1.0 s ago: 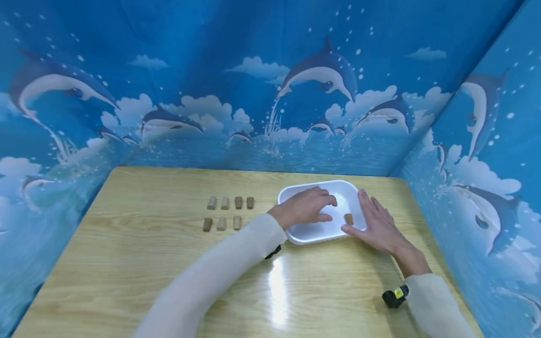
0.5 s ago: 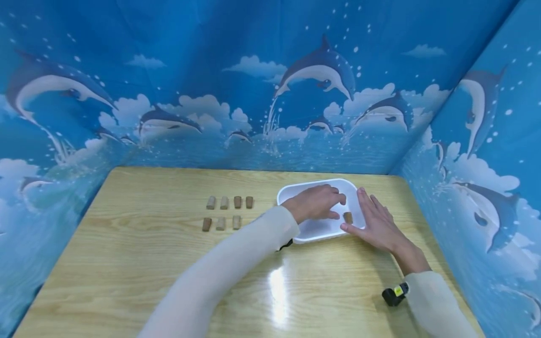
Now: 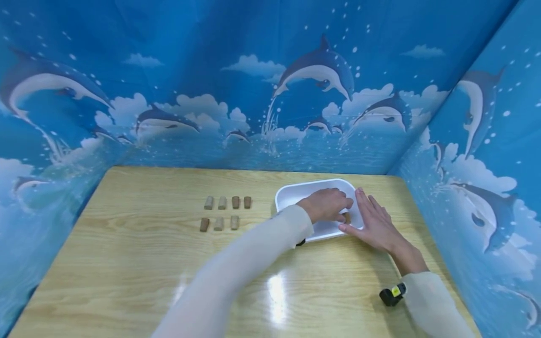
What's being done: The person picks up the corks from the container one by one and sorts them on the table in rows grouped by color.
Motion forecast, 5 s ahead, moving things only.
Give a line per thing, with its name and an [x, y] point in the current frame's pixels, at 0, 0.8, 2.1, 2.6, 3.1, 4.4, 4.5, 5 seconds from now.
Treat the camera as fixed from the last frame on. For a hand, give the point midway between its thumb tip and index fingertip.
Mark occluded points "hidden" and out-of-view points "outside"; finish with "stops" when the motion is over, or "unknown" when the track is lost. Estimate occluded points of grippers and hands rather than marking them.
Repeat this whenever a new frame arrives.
brown cork: [347, 218] [347, 220] [324, 211] [303, 207] [278, 207] [247, 219] stops
left hand: [347, 215] [346, 222] [323, 214] [302, 214] [279, 209] [246, 219] stops

